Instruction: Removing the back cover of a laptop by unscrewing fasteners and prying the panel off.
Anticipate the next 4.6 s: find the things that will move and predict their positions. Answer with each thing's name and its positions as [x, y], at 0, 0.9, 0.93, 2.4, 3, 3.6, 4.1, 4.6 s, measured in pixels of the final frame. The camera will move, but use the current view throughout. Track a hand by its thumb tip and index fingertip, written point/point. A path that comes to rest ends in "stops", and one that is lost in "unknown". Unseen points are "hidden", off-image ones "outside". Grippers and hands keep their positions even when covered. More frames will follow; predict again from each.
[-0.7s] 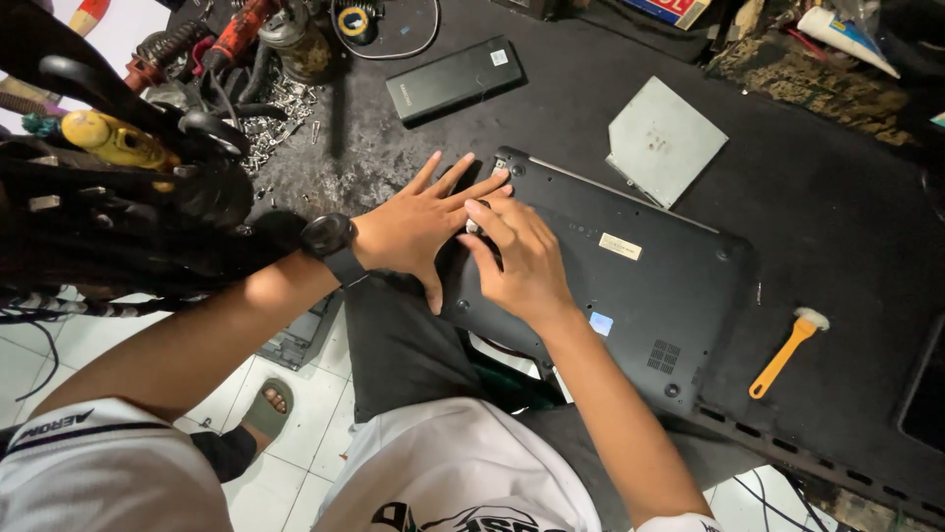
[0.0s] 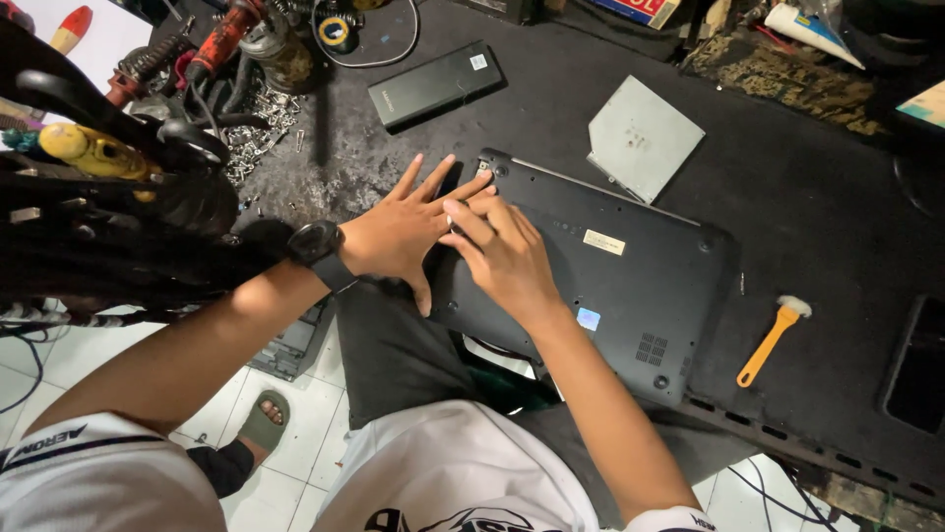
black laptop back cover: [583, 278] [583, 273] [588, 271] [718, 96] outside outside outside outside
black and white screwdriver: [453, 222] [748, 329] [756, 331] [897, 160] [857, 17] outside outside [794, 220]
left hand: [426, 319]/[484, 204] [489, 265]/[466, 210] [490, 261]/[465, 211] [541, 91]/[556, 24] [565, 292]/[584, 267] [567, 284]/[579, 259] stops
right hand: [449, 234]/[446, 204] [751, 292]/[779, 250] [756, 294]/[785, 252] [805, 124]/[906, 13] outside outside outside [765, 147]/[793, 164]

